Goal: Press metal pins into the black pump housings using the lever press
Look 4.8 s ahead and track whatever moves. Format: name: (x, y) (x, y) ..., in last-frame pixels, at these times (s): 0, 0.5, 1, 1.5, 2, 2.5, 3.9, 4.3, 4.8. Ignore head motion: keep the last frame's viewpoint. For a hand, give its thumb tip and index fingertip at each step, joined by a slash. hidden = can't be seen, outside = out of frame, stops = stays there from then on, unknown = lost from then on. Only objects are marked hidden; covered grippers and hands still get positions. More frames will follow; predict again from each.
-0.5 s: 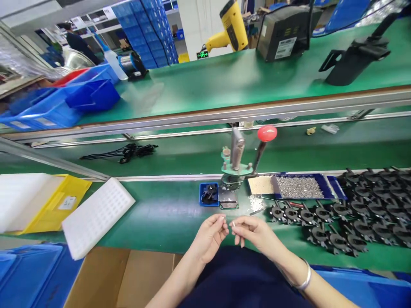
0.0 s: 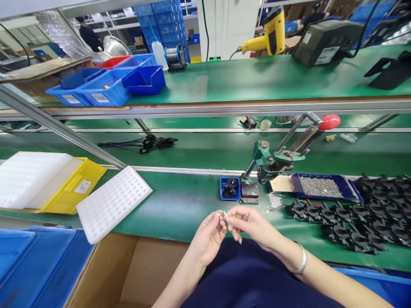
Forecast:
small white pin: (225, 215) (219, 205) (219, 204) (226, 208) (253, 203) (258, 197) (223, 202) (221, 199) hidden
tiny beige bushing: (220, 214) (214, 207) hidden hidden hidden hidden hidden hidden hidden
black round pump cover with spout: hidden hidden hidden hidden (230, 186) (229, 187) (218, 197) (218, 195) (223, 201)
left hand: (219, 214)/(221, 213) (213, 207)/(216, 208) (217, 202)/(218, 206) (225, 209)/(225, 213) (229, 193)/(228, 191) (229, 191)/(226, 191) (212, 190)/(226, 197) (211, 192)/(220, 191) unknown
right hand: (229, 220)/(226, 223) (223, 207)/(219, 211) (222, 203)/(224, 214) (228, 208)/(231, 215) (256, 203)/(255, 211) (261, 197)/(261, 207) (227, 204)/(227, 210) (223, 201)/(224, 210) (220, 200)/(223, 209)

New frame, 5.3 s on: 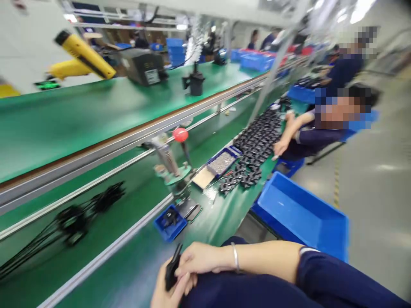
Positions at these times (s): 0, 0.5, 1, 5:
black round pump cover with spout: (172, 269) (175, 249) (171, 225) hidden
left hand: (185, 272)/(177, 259) (183, 254)/(177, 241) (180, 235)/(177, 229) (223, 252)/(214, 244)
right hand: (173, 280)/(179, 284) (171, 250)/(175, 257) (189, 244)/(189, 245) unknown

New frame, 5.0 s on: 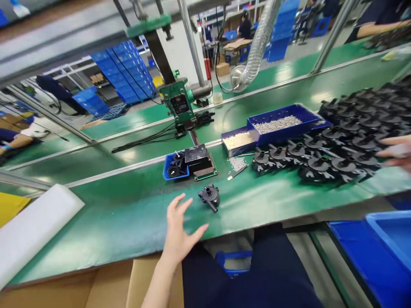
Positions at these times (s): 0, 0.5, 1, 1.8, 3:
black pump housing: (209, 197) (209, 201) (213, 229) (220, 248) (213, 258)
small white glue bottle: hidden (262, 195) (255, 194) (256, 199) (229, 199)
left hand: (204, 226)/(194, 203) (214, 198)/(202, 182) (202, 214)/(212, 210) (219, 243)/(226, 231) (204, 249)/(214, 237)

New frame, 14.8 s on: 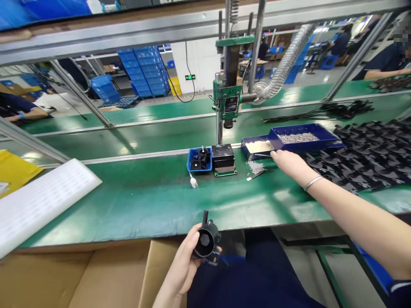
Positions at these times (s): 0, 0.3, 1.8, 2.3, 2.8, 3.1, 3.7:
black pump housing: (207, 240) (190, 267) (204, 245) (224, 259) (227, 253) (230, 253) (240, 265)
red-handled screwdriver: (268, 154) (238, 176) (254, 197) (266, 219) (271, 223) (277, 230) (290, 254)
left hand: (199, 231)/(207, 225) (179, 258)/(187, 243) (198, 236)/(203, 230) (207, 251)/(221, 236) (214, 244)/(228, 234) (218, 243)/(234, 234) (243, 247)/(248, 244)
right hand: (278, 158)/(276, 158) (247, 180)/(243, 180) (268, 187)/(263, 191) (274, 195)/(275, 208) (279, 201)/(281, 213) (282, 205)/(287, 219) (300, 241)/(304, 253)

